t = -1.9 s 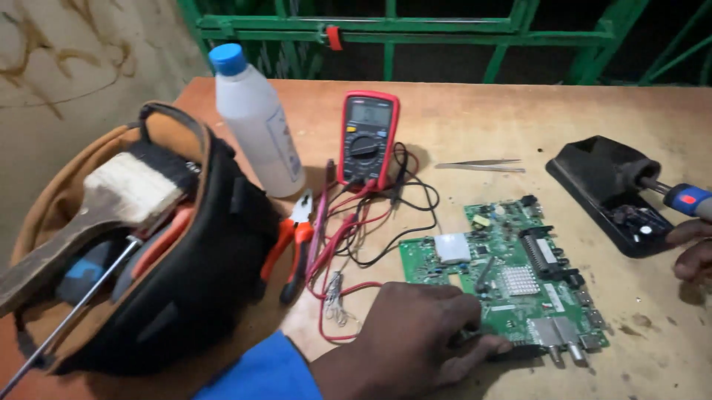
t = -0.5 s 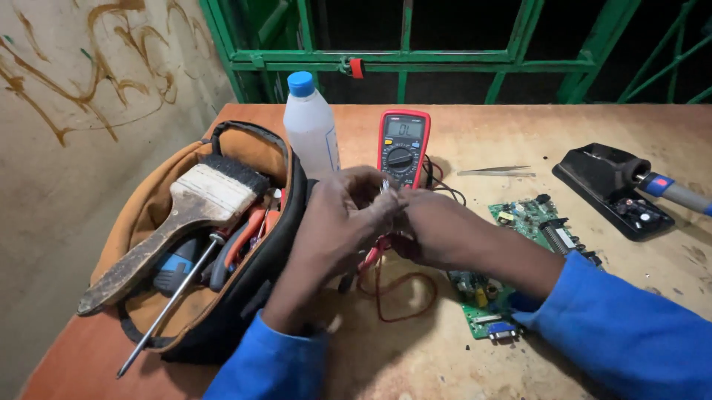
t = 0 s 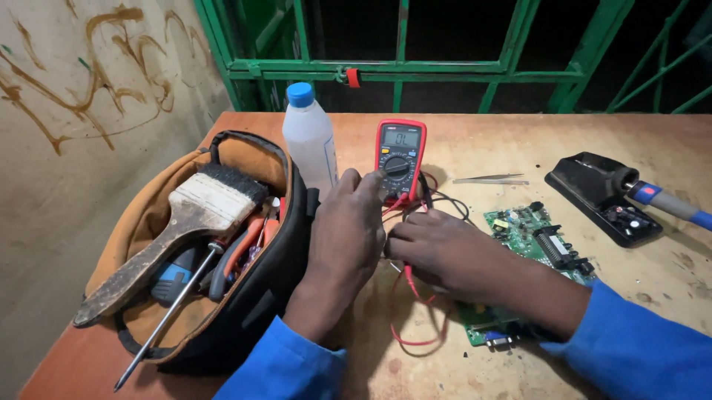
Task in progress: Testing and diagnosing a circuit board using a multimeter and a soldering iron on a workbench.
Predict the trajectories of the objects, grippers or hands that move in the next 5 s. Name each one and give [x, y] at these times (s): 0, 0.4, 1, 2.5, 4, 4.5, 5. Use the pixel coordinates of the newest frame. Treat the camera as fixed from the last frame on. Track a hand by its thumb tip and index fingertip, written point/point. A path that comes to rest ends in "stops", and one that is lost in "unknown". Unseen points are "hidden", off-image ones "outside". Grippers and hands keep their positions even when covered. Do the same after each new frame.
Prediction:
red multimeter probe: [408, 274] [501, 234] [631, 202] [549, 299] [546, 270] [540, 268] [535, 252]
black multimeter probe: [426, 193] [426, 193] [451, 199] [457, 254] [450, 235] [452, 237] [456, 223]
left hand: [378, 206]/[383, 182] [412, 212]/[398, 207] [446, 209]/[429, 209] [478, 264]/[478, 261] [469, 246]/[469, 253] [473, 253]/[473, 254] [474, 239]/[473, 240]
right hand: [406, 272]/[402, 261] [499, 259]/[473, 233] [608, 200]/[592, 183] [516, 301]/[497, 283] [514, 274]/[503, 284] [515, 273]/[501, 275] [511, 259]/[498, 261]

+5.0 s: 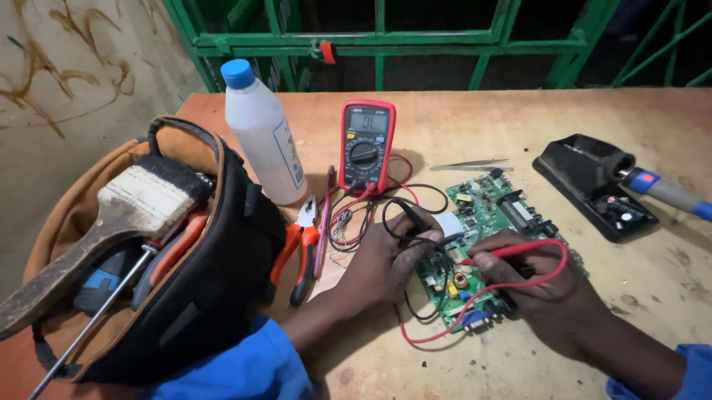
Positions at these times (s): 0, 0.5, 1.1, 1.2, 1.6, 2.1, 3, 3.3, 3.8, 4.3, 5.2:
red multimeter probe: [506, 251] [496, 241] [503, 244] [504, 243] [502, 241] [503, 242] [502, 243] [503, 243] [503, 246] [508, 254] [514, 247]
black multimeter probe: [417, 220] [419, 201] [419, 206] [418, 205] [416, 202] [416, 203] [417, 202] [416, 201] [417, 203] [412, 212] [403, 203]
left hand: [437, 237]/[437, 238] [433, 219]/[437, 219] [437, 219]/[437, 221] [437, 219]/[436, 221] [436, 219]/[437, 219] [437, 219]/[437, 219] [437, 220]/[436, 219] [437, 220]/[436, 218] [438, 220]/[438, 221] [437, 224]/[435, 225] [394, 206]/[431, 165]
right hand: [479, 258]/[468, 259] [467, 245]/[460, 255] [479, 244]/[463, 246] [479, 244]/[462, 246] [479, 245]/[465, 246] [478, 243]/[465, 244] [478, 244]/[467, 242] [479, 244]/[466, 242] [479, 246]/[462, 248] [485, 249]/[471, 256] [488, 251]/[473, 233]

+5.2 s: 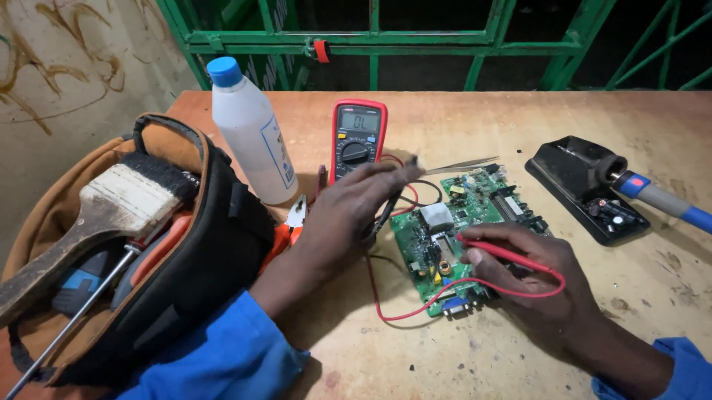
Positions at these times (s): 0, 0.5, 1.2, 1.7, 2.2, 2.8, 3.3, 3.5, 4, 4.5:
red multimeter probe: [501, 252] [541, 208] [502, 263] [498, 258] stops
black multimeter probe: [389, 206] [370, 191] [391, 216] [388, 214] [396, 218] stops
left hand: [380, 208]/[418, 167] [394, 171]/[375, 212] [422, 229]/[422, 236] [417, 224]/[415, 235] [422, 231]/[424, 236] stops
right hand: [474, 255]/[461, 237] [533, 199]/[527, 217] [470, 261]/[456, 249] [471, 253]/[461, 265] [473, 251]/[457, 251] stops

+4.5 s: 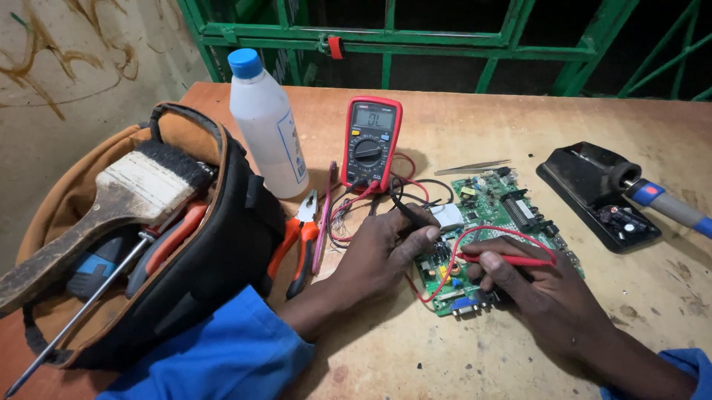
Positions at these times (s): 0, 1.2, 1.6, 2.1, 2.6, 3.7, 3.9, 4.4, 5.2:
red multimeter probe: [507, 260] [505, 285] [511, 281] [541, 222] [523, 220] [531, 202] [520, 205] [531, 208] [542, 189]
black multimeter probe: [409, 214] [408, 216] [409, 216] [412, 218] [412, 214] [413, 181] [411, 188] [416, 190] [411, 186]
green circuit board: [484, 234] [484, 234] [484, 234] [484, 234] [484, 234] [492, 218] [483, 203] [491, 213] [492, 226]
left hand: [437, 231]/[436, 239] [433, 231]/[435, 236] [434, 231]/[435, 236] [434, 233]/[435, 238] [435, 229]/[434, 234] [437, 199]/[431, 207] [432, 204]/[415, 221] [439, 204]/[432, 207] [434, 202]/[430, 203]
right hand: [487, 254]/[464, 251] [476, 277]/[481, 288] [476, 269]/[471, 268] [504, 224]/[500, 213] [494, 217]/[488, 213] [501, 197]/[496, 185] [493, 203]/[488, 194] [502, 201]/[501, 194] [513, 192]/[506, 202]

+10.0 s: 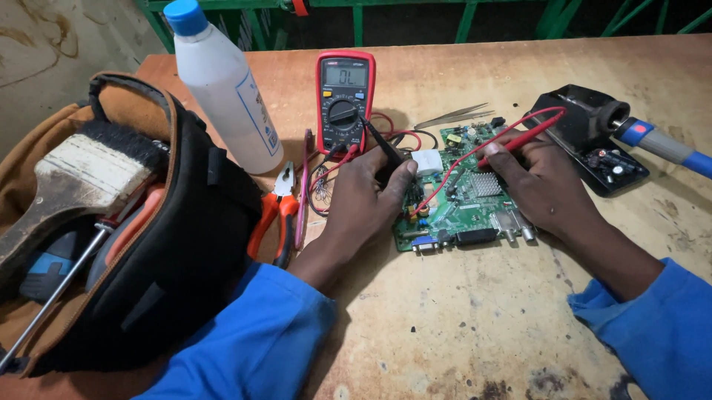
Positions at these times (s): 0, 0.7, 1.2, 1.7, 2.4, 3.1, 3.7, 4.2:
red multimeter probe: [520, 140] [519, 141] [518, 140] [519, 140] [518, 140] [520, 139] [506, 132] [519, 146]
black multimeter probe: [384, 146] [384, 147] [383, 147] [383, 145] [384, 146] [385, 146] [372, 158] [390, 161]
green circuit board: [462, 189] [461, 189] [460, 189] [461, 188] [462, 189] [463, 189] [446, 193] [468, 198]
left hand: [410, 163]/[411, 167] [412, 166]/[413, 168] [412, 167]/[414, 166] [412, 166]/[413, 167] [412, 166]/[413, 166] [412, 166]/[413, 168] [397, 171]/[392, 172] [415, 172]/[414, 178]
right hand: [489, 144]/[476, 164] [488, 145]/[492, 179] [488, 146]/[481, 171] [489, 145]/[477, 164] [488, 145]/[482, 173] [489, 146]/[486, 175] [483, 158]/[483, 161] [491, 151]/[480, 175]

